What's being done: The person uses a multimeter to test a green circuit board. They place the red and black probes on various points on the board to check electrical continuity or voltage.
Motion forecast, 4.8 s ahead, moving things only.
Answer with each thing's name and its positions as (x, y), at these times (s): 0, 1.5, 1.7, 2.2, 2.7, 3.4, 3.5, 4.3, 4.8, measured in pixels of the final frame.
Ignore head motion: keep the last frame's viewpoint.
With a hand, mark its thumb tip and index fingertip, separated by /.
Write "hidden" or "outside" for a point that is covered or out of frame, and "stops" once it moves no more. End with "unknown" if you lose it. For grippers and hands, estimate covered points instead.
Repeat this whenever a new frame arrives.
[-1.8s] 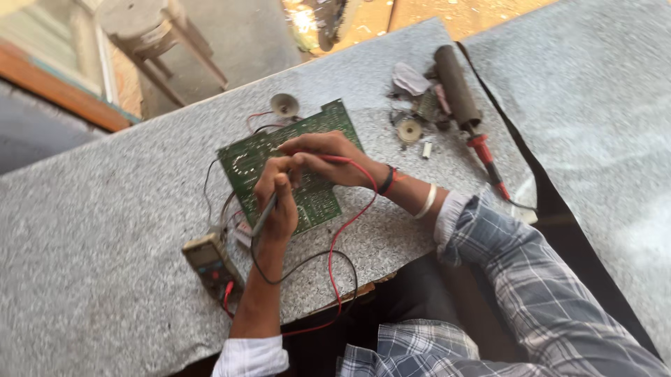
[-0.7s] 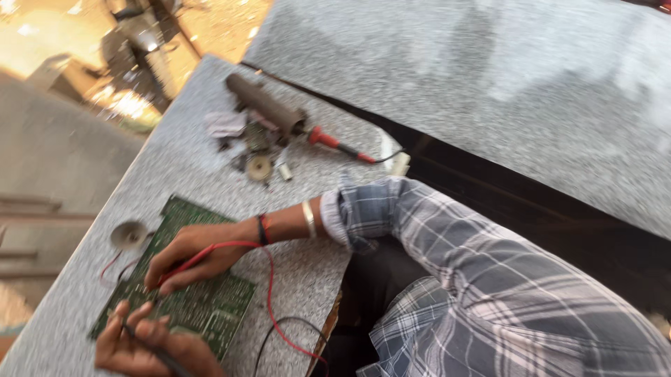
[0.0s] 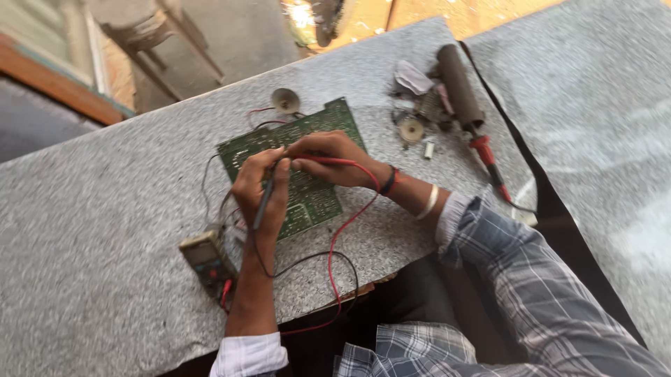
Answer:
red multimeter probe: (327, 160) (338, 152) (338, 153) (322, 157) (329, 164) (343, 157) stops
black multimeter probe: (265, 200) (282, 187) (282, 186) (260, 184) (247, 178) (259, 172) (262, 171) (270, 175) (269, 178)
left hand: (286, 160)/(279, 151) (292, 165)/(285, 163) (292, 165)/(286, 160) (296, 163)/(292, 166) (271, 152)/(278, 160) (275, 152)/(271, 134) (279, 152)/(275, 136) (288, 156)/(284, 141) (289, 160)/(286, 144)
right hand: (296, 167)/(290, 154) (315, 155)/(311, 149) (315, 156)/(309, 150) (301, 170)/(290, 145) (298, 171)/(298, 157) (313, 154)/(292, 117) (309, 163)/(288, 136) (306, 160)/(291, 145) (306, 161)/(293, 148)

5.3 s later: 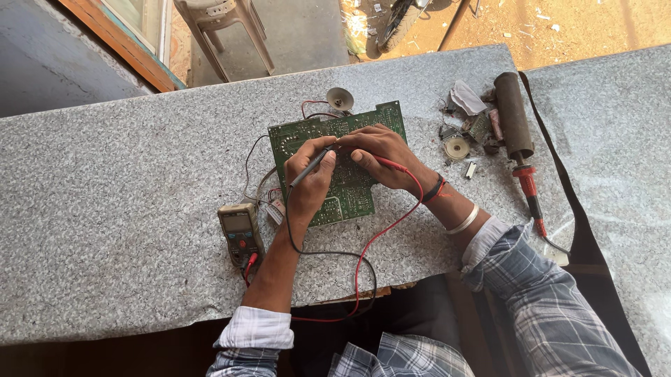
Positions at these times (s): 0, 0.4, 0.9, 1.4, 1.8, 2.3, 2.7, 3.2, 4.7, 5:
red multimeter probe: (383, 160) (390, 152) (422, 134) (414, 127) (414, 128) (404, 132) (401, 138) (394, 145) (392, 146) (412, 130)
right hand: (352, 157)/(339, 142) (362, 140)/(346, 126) (409, 102)/(407, 71) (396, 98)/(391, 78) (396, 98)/(390, 78) (377, 111)/(363, 95) (370, 123)/(348, 110) (358, 142)/(339, 141) (359, 133)/(349, 129) (383, 108)/(371, 90)

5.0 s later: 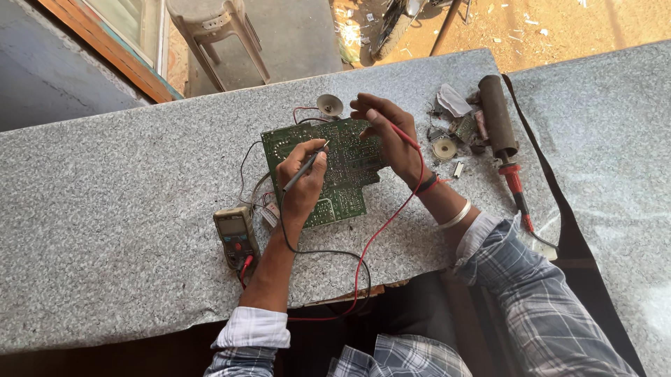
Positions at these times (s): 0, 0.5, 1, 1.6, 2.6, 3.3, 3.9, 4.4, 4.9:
red multimeter probe: (399, 132) (406, 142) (382, 159) (366, 160) (384, 163) (374, 161) (382, 149) (389, 148) (400, 144)
black multimeter probe: (302, 171) (305, 173) (305, 174) (306, 171) (304, 178) (315, 178) stops
left hand: (323, 153)/(322, 141) (326, 155)/(324, 143) (326, 154)/(326, 143) (327, 152)/(325, 142) (327, 155)/(326, 146) (339, 158)/(332, 150) stops
right hand: (371, 112)/(360, 95) (390, 122)/(368, 106) (349, 144)/(338, 131) (339, 153)/(333, 139) (348, 144)/(340, 130) (340, 151)/(333, 137) (347, 139)/(337, 130) (352, 135)/(339, 131) (367, 126)/(342, 139)

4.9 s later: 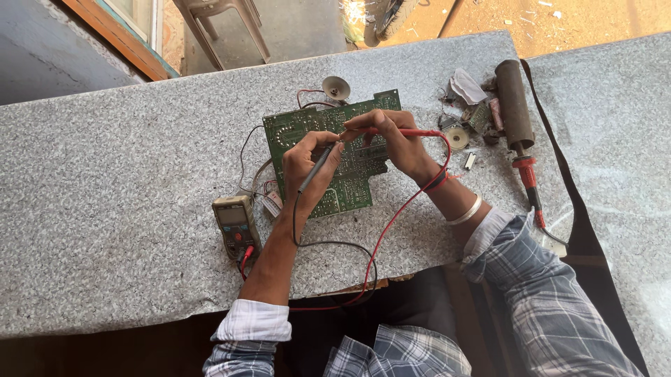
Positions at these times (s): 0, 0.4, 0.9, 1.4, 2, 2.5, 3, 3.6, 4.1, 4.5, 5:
red multimeter probe: (411, 132) (394, 133) (403, 124) (389, 144) (389, 143) (387, 146) (389, 145) (389, 146) (375, 151) (380, 155) (383, 148)
right hand: (377, 111)/(349, 125) (362, 118)/(345, 125) (375, 100)/(352, 107) (351, 130)/(344, 133) (350, 130)/(344, 134) (348, 133)/(344, 136) (350, 132)/(345, 133) (350, 133)/(345, 136) (345, 144)/(337, 128) (344, 153)/(337, 140) (355, 139)/(346, 124)

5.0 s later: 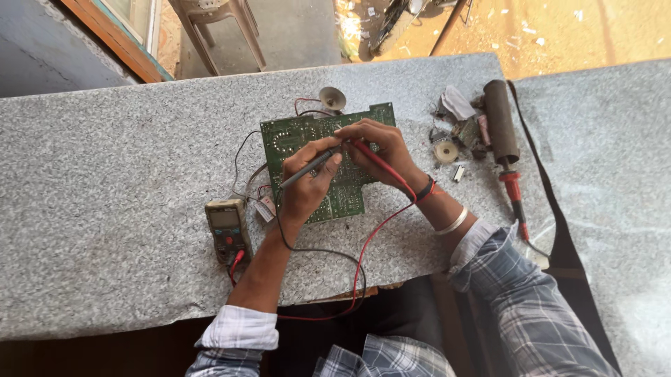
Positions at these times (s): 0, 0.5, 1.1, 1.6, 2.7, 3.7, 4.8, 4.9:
red multimeter probe: (375, 158) (375, 153) (401, 134) (447, 107) (406, 151) (420, 127) (382, 147) (383, 147)
black multimeter probe: (308, 168) (312, 165) (313, 164) (317, 167) (295, 169) (276, 157) (262, 162) (258, 163)
left hand: (339, 155)/(337, 139) (338, 150)/(333, 135) (338, 152)/(334, 139) (342, 154)/(337, 141) (314, 153)/(323, 146) (280, 143)/(304, 127) (272, 135)/(277, 132) (267, 136)/(272, 133)
right hand: (348, 149)/(340, 133) (344, 141)/(341, 120) (390, 124)/(397, 80) (445, 103)/(468, 59) (393, 139)/(403, 94) (389, 104)/(394, 100) (348, 147)/(354, 138) (349, 149)/(355, 139)

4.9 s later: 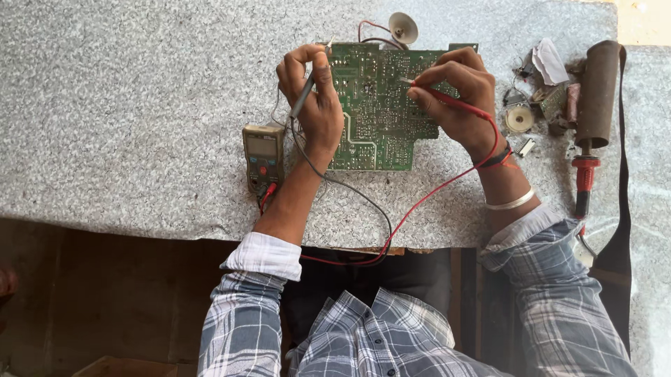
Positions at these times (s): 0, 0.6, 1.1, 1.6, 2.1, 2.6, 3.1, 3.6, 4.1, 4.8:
red multimeter probe: (449, 99) (435, 104) (435, 98) (423, 100) (421, 95) (422, 96) (423, 95) (421, 95) (422, 95) (434, 97)
black multimeter probe: (305, 90) (316, 79) (314, 71) (321, 69) (323, 68) (325, 68) (321, 69) (322, 69) (325, 70) (329, 75)
left hand: (322, 60)/(325, 58) (342, 58)/(334, 51) (345, 57)/(342, 59) (353, 59)/(349, 60) (353, 58)/(349, 60) (354, 59)/(351, 62) (349, 58)/(345, 65) (350, 57)/(347, 64) (357, 60)/(351, 66) (366, 68)/(354, 69)
right hand: (409, 94)/(419, 84) (407, 93)/(408, 80) (409, 91)/(411, 73) (398, 99)/(399, 87) (401, 94)/(398, 82) (401, 94)/(399, 80) (402, 95)/(400, 79) (401, 98)/(397, 82) (401, 98)/(397, 82) (420, 91)/(415, 75)

